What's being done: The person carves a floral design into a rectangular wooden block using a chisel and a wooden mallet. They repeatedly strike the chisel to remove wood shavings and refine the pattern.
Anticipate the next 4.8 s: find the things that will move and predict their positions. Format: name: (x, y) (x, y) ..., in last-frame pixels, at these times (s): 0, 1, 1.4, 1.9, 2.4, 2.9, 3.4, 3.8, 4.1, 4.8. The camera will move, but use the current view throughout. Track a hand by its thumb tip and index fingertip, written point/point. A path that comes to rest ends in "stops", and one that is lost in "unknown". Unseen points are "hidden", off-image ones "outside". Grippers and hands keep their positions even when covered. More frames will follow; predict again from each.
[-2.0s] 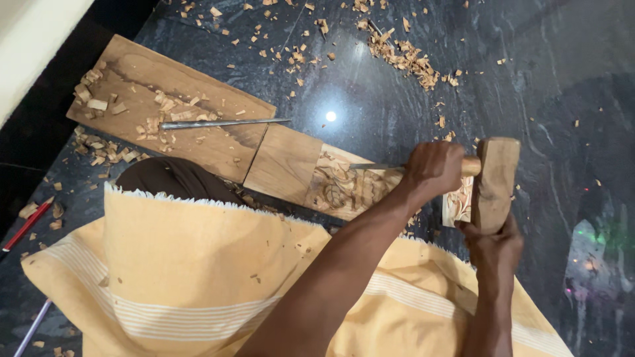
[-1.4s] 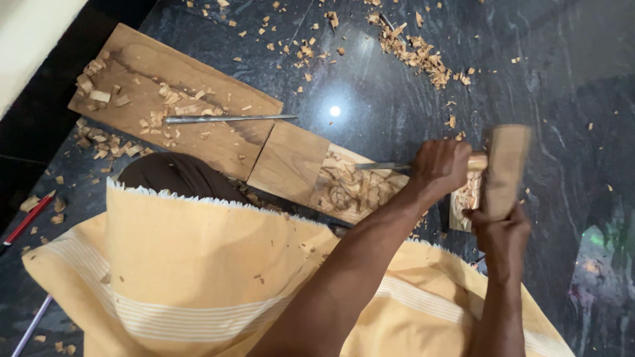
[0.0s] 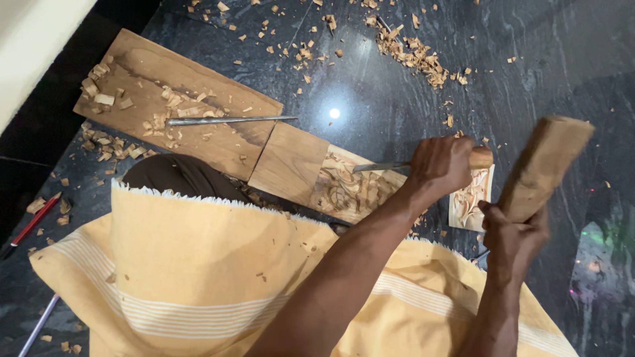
wooden-handled chisel: (425, 164) (430, 176) (423, 165) (418, 175) (421, 182) (424, 177) (407, 174) (433, 184) (423, 180) (422, 179)
wooden mallet: (542, 173) (559, 184) (554, 179) (536, 185) (580, 216) (573, 213) (524, 201) (559, 212) (562, 207) (531, 214)
left hand: (462, 158)/(464, 156) (465, 180)/(470, 175) (460, 162)/(464, 158) (453, 187)/(456, 178) (455, 195)/(460, 187) (462, 188)/(465, 174) (437, 172)/(443, 175) (469, 195)/(479, 186) (461, 192)/(468, 177) (454, 189)/(464, 177)
right hand: (485, 206)/(516, 190) (501, 210)/(535, 197) (494, 208)/(527, 194) (485, 219)/(517, 204) (511, 243)/(542, 237) (506, 239)/(542, 229) (469, 231)/(502, 214) (495, 237)/(530, 225) (493, 232)/(538, 217) (466, 241)/(503, 223)

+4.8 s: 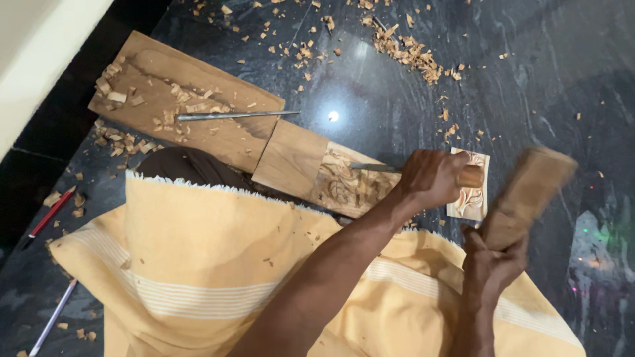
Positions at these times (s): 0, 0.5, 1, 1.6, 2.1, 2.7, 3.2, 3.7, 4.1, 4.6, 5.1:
wooden-handled chisel: (419, 172) (411, 171) (423, 183) (408, 189) (412, 185) (411, 181) (407, 182) (409, 180) (407, 174) (402, 165) (396, 155)
wooden mallet: (524, 201) (506, 199) (548, 200) (547, 246) (537, 241) (556, 244) (524, 227) (500, 211) (498, 200) (524, 182) (534, 178)
left hand: (450, 180)/(459, 168) (446, 178)/(452, 167) (442, 202)/(463, 195) (455, 215)/(444, 200) (463, 213)/(450, 192) (457, 198)/(455, 178) (449, 197)/(443, 188) (440, 194)/(446, 185) (452, 185)/(448, 173) (452, 173)/(442, 159) (448, 152)/(433, 149)
right hand: (463, 230)/(498, 212) (462, 228)/(499, 210) (479, 227)/(511, 220) (476, 260)/(502, 261) (471, 258)/(494, 260) (479, 255)/(522, 257) (455, 243)/(492, 240) (452, 235)/(489, 231) (462, 227)/(502, 221) (473, 210)/(513, 205) (475, 211)/(520, 204)

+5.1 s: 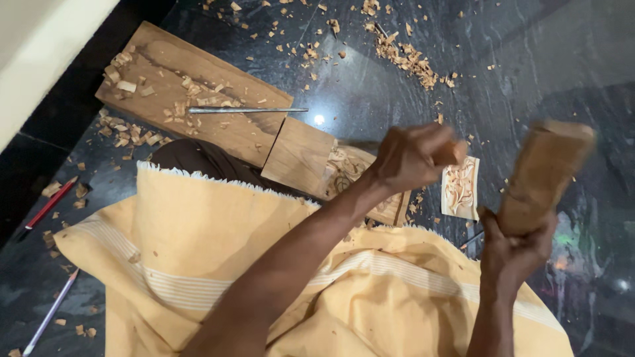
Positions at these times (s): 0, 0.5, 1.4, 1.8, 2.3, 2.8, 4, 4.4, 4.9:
wooden-handled chisel: (410, 157) (412, 171) (410, 147) (424, 152) (437, 226) (454, 218) (391, 118) (403, 142) (384, 129)
wooden mallet: (540, 180) (541, 217) (501, 140) (537, 203) (538, 257) (545, 248) (537, 240) outside (549, 157)
left hand: (461, 154)/(447, 151) (455, 186)/(454, 167) (456, 144)/(450, 130) (486, 163)/(473, 158) (475, 242)/(492, 238) (479, 242)/(515, 213) (418, 118)/(417, 115) (422, 148)/(425, 147) (402, 130)/(408, 133)
right hand: (483, 211)/(526, 204) (476, 234)/(510, 233) (483, 177)/(531, 152) (488, 231)/(527, 218) (515, 256)/(511, 258) (520, 251)/(515, 254) (508, 246)/(507, 242) (552, 231)/(589, 233) (510, 203)/(557, 202)

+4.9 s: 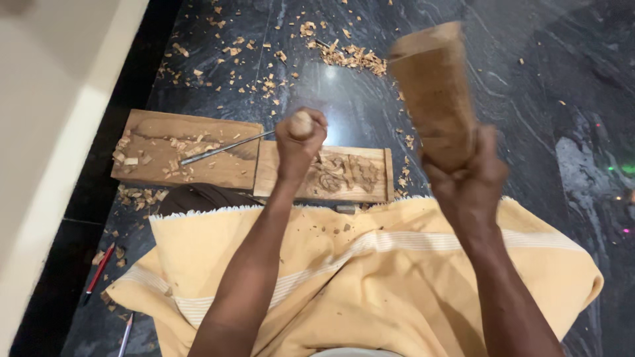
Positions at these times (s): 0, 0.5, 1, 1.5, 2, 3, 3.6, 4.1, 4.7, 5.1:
wooden-handled chisel: (305, 131) (313, 132) (321, 133) (310, 128) (307, 129) (343, 143) (267, 120) (248, 123) (293, 115) (307, 127)
wooden mallet: (437, 101) (364, 137) (529, 89) (499, 84) (459, 95) (432, 102) (377, 165) (367, 154) (449, 150) (477, 176)
left hand: (322, 126)/(325, 126) (359, 141)/(344, 157) (339, 134)/(339, 131) (330, 125)/(329, 121) (327, 122)/(326, 117) (357, 142)/(353, 137) (282, 100)/(273, 96) (257, 102)/(246, 101) (304, 99)/(293, 88) (327, 116)/(317, 103)
right hand: (425, 153)/(459, 138) (404, 160)/(414, 137) (452, 132)/(516, 109) (459, 132)/(508, 122) (464, 148)/(501, 121) (433, 139)/(460, 116) (368, 203)/(383, 185) (364, 187)/(385, 171) (418, 185)/(428, 173) (431, 202)/(450, 196)

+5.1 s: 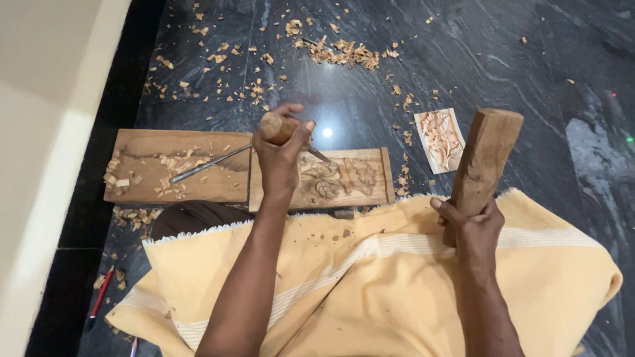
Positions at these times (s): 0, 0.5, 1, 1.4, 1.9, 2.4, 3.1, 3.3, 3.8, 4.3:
wooden-handled chisel: (292, 138) (301, 141) (344, 150) (331, 165) (313, 137) (325, 144) (347, 153) (270, 129) (286, 138) (342, 113)
wooden mallet: (482, 171) (466, 170) (488, 153) (370, 163) (508, 147) (556, 149) (390, 155) (430, 160) (398, 186) (392, 180)
left hand: (311, 124)/(300, 112) (322, 128)/(312, 124) (370, 149)/(356, 144) (357, 153)/(352, 143) (339, 137)/(328, 123) (349, 145)/(339, 132) (363, 161)/(355, 149) (292, 124)/(277, 109) (293, 118)/(283, 108) (369, 93)/(358, 77)
right hand: (434, 202)/(454, 194) (426, 203)/(449, 191) (439, 193)/(474, 175) (417, 179)/(423, 156) (455, 187)/(504, 188) (469, 197)/(561, 174) (418, 197)/(433, 173) (411, 201)/(440, 179) (385, 212)/(391, 204) (379, 207)/(388, 200)

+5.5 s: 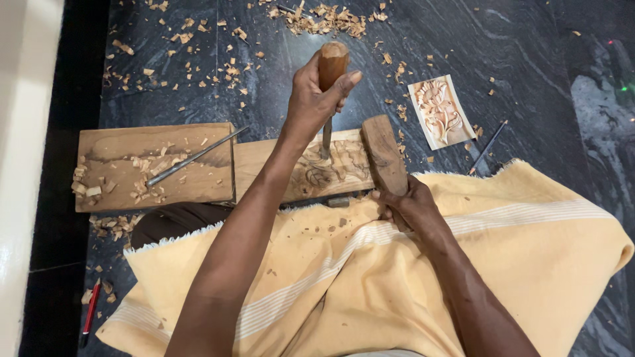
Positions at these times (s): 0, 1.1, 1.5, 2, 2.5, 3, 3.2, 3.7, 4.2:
wooden-handled chisel: (330, 96) (349, 106) (320, 78) (254, 153) (270, 156) (268, 157) (275, 168) (283, 182) hidden
wooden mallet: (386, 163) (435, 61) (445, 91) (398, 131) (392, 127) (392, 125) (391, 126) (306, 160) (284, 183)
left hand: (358, 76)/(349, 65) (376, 103)/(378, 64) (345, 69)/(329, 43) (242, 130)/(231, 129) (282, 146)/(265, 137) (283, 145)/(264, 137) (293, 155)/(278, 148) (307, 161)/(282, 157) (307, 168)/(289, 155)
right hand: (374, 193)/(381, 185) (435, 113)/(461, 84) (422, 145)/(453, 119) (374, 163)/(389, 154) (373, 163)/(390, 152) (375, 162)/(393, 151) (372, 162)/(390, 143) (361, 125)/(367, 108) (345, 140)/(342, 128)

